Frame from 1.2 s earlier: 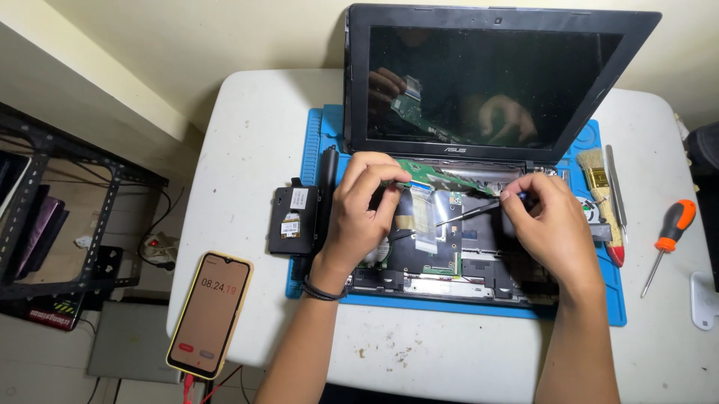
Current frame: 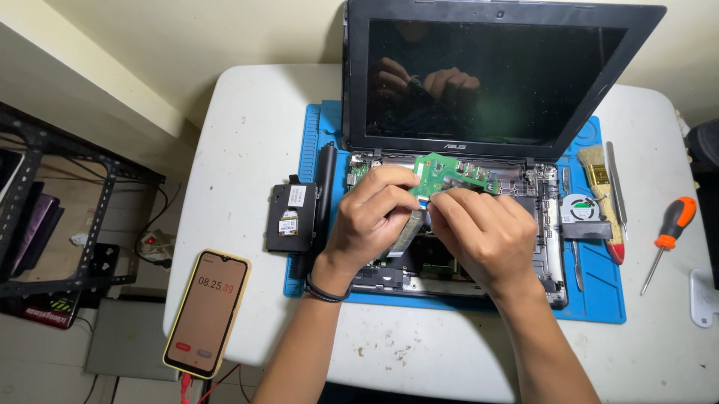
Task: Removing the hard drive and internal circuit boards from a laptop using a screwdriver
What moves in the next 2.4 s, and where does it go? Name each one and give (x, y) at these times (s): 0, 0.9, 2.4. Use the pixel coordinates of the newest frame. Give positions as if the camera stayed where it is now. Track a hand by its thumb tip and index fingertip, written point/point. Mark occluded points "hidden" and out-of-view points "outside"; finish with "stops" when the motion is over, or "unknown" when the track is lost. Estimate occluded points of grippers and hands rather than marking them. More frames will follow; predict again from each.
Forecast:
green circuit board: (452, 177) (445, 176) (434, 183)
left hand: (413, 188)/(418, 208) (408, 185)/(408, 200) (379, 183)/(402, 192)
right hand: (441, 199)/(436, 199) (445, 202)/(444, 199) (474, 201)/(481, 197)

